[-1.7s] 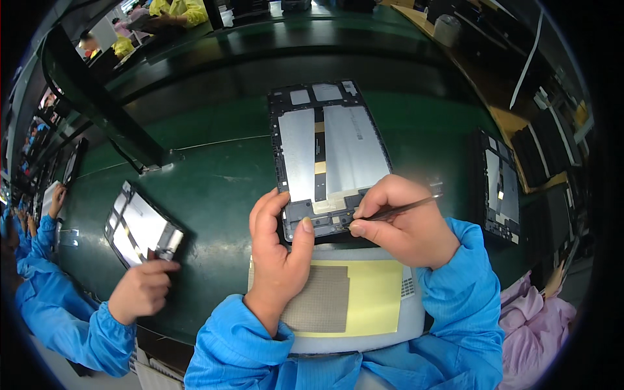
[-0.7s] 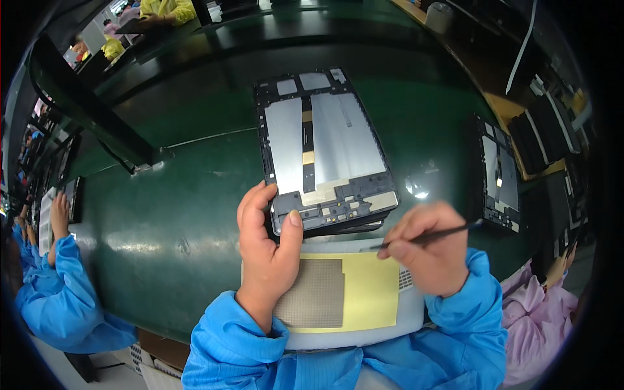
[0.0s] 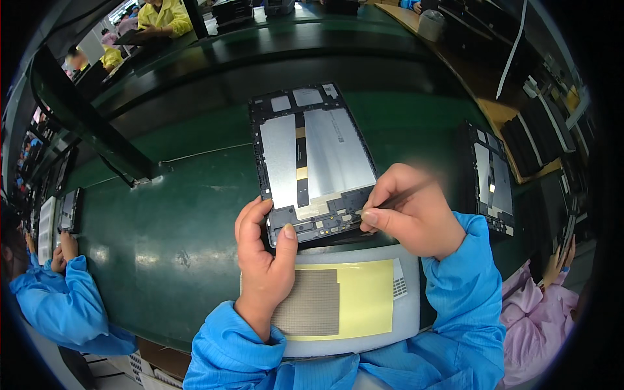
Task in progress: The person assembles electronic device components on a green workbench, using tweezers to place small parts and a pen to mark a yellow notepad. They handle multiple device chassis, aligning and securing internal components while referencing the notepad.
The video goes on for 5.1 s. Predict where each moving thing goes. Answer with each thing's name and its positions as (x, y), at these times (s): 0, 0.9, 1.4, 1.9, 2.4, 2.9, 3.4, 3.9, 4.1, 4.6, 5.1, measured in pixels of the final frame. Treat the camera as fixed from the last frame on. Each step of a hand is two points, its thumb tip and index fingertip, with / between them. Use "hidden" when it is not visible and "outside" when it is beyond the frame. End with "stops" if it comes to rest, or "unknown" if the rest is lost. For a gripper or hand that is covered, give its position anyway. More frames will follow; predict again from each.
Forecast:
black tweezers: (398, 199) (396, 201) (374, 203) (368, 196) (373, 206) (399, 200) (389, 259) (450, 238) (433, 259) (431, 265) (436, 259)
black and silver tablet chassis: (312, 158) (311, 158) (310, 157) (310, 157) (309, 159) (314, 160) (233, 219) (145, 252) stops
left hand: (284, 227)/(267, 201) (285, 227)/(268, 200) (285, 227)/(269, 201) (287, 226)/(270, 201) (292, 228)/(270, 201) (285, 225)/(269, 190) (231, 329)/(227, 276) (141, 290)/(149, 303) (262, 308)/(243, 286) (387, 319)/(392, 284) (387, 319)/(393, 287)
right hand: (367, 218)/(375, 207) (356, 222)/(366, 209) (339, 225)/(348, 211) (337, 218)/(346, 208) (340, 229)/(345, 219) (381, 186)/(381, 176) (360, 279)/(357, 257) (439, 235)/(432, 241) (413, 269)/(418, 263) (412, 277)/(417, 270) (418, 266)/(425, 261)

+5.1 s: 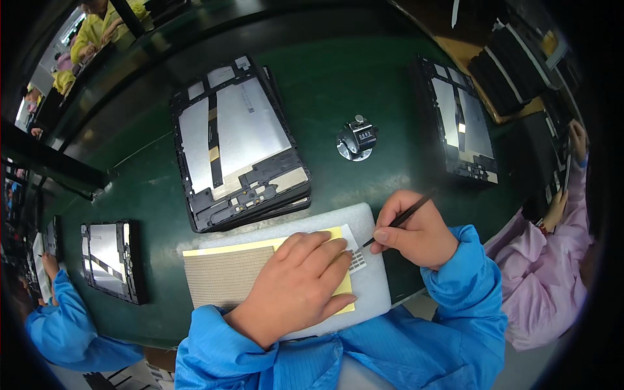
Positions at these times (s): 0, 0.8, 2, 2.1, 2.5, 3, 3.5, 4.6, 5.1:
black tweezers: (398, 221) (304, 181) (294, 181) (291, 177) (287, 176) (288, 184) (323, 238) (317, 172) (348, 136)
left hand: (349, 297)/(349, 259) (261, 245)/(244, 213) (246, 236)/(239, 211) (244, 235)/(238, 211) (241, 236)/(239, 213) (242, 235)/(235, 210) (248, 241)/(246, 208) (253, 243)/(245, 211) (237, 229)/(206, 197)
right hand: (376, 232)/(384, 225) (269, 201)/(278, 192) (268, 210)/(278, 196) (262, 206)/(271, 193) (257, 203)/(263, 191) (258, 207)/(264, 196) (296, 258)/(307, 250) (283, 197)/(291, 186) (312, 146)/(321, 135)

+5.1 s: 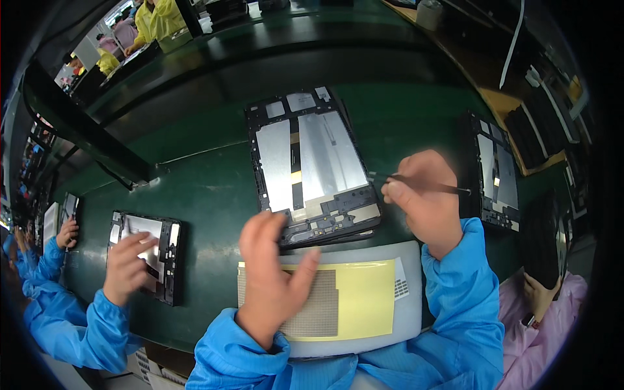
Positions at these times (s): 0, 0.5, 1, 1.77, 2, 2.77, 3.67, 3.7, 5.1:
black tweezers: (419, 183) (398, 210) (383, 232) (374, 248) (375, 251) (354, 221) (351, 222) (353, 223) (376, 222)
black and silver tablet chassis: (309, 163) (304, 151) (174, 241) (148, 245) stops
left hand: (303, 249)/(280, 216) (282, 231)/(253, 201) (186, 296)/(183, 273) (324, 292)/(310, 285) (326, 292)/(314, 286) (309, 272)/(305, 249) (313, 268)/(309, 235) stops
right hand: (389, 187)/(397, 178) (377, 196)/(379, 184) (358, 231)/(350, 212) (346, 260)/(355, 253) (347, 264)/(356, 256) (325, 233)/(336, 227) (326, 230)/(338, 226) (328, 230)/(340, 226) (350, 232)/(359, 224)

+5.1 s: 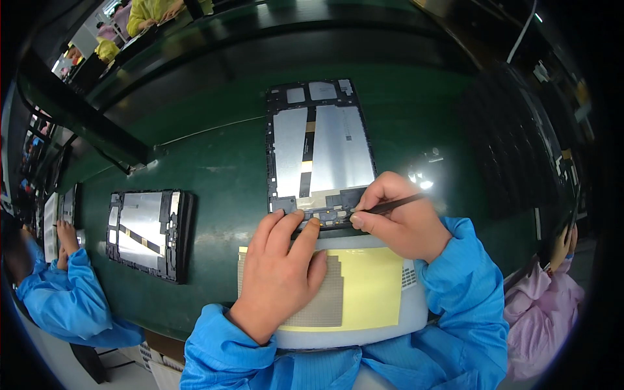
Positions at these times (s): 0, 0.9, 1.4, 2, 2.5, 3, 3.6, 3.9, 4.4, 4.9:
black tweezers: (386, 207) (442, 257) (444, 255) (445, 257) (449, 250) (446, 258) (435, 220) (387, 207) (377, 214) (407, 178)
left hand: (316, 255)/(313, 223) (379, 318)/(391, 286) (381, 317)/(393, 286) unknown
right hand: (358, 217)/(368, 209) (419, 269)/(426, 262) (424, 264)/(430, 258) (423, 268)/(430, 261) (429, 259)/(436, 252) (425, 265)/(433, 259) (403, 227)/(414, 220) (351, 216)/(362, 211) (348, 219)/(358, 214) (390, 168)/(387, 164)

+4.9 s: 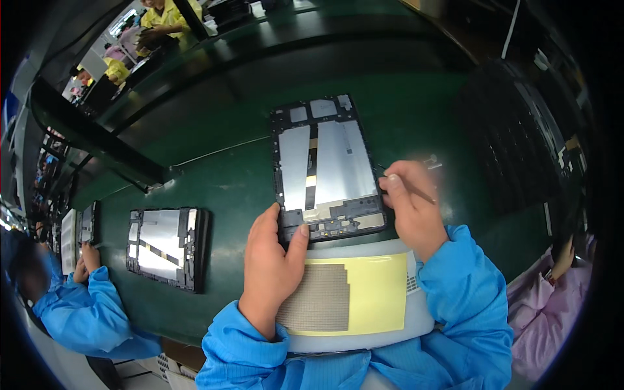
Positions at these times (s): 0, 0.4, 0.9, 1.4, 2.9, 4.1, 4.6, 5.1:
black tweezers: (409, 187) (435, 193) (416, 204) (384, 239) hidden (439, 175) stops
black and silver tablet chassis: (325, 167) (321, 181) (163, 246) stops
stack of tablet chassis: (515, 135) (515, 135) (515, 135) (515, 135) (522, 138) (318, 157) stops
left hand: (304, 229)/(276, 204) (304, 246)/(302, 213) (174, 295)/(175, 277) (199, 289)/(192, 300) (521, 176)/(499, 144) (276, 209)/(273, 183) (276, 210)/(272, 184) unknown
right hand: (393, 178)/(390, 175) (415, 177)/(408, 169) (392, 193)/(384, 187) (374, 236)/(369, 224) (563, 202)/(559, 176) (424, 195)/(435, 160) stops

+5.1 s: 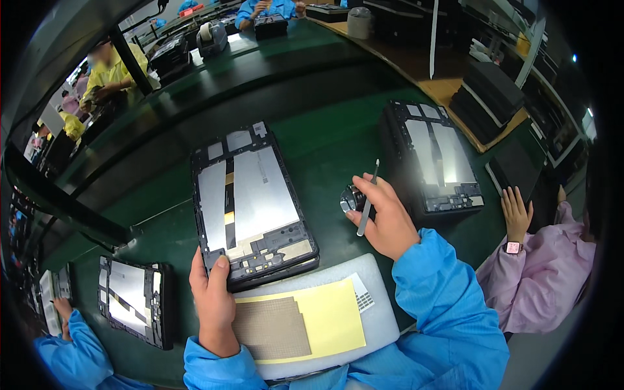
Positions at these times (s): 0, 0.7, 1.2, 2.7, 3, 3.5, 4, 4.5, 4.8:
black tweezers: (369, 199) (402, 253) (375, 258) (337, 277) (288, 239) (287, 244) (334, 285) (336, 249) (319, 232)
right hand: (354, 215)/(357, 181) (390, 247)/(376, 253) (355, 272)/(361, 262) (316, 294)/(322, 283) (265, 258)/(273, 246) (261, 264)/(268, 252) (314, 301)/(323, 291) (309, 263)/(319, 252) (291, 251)/(301, 241)

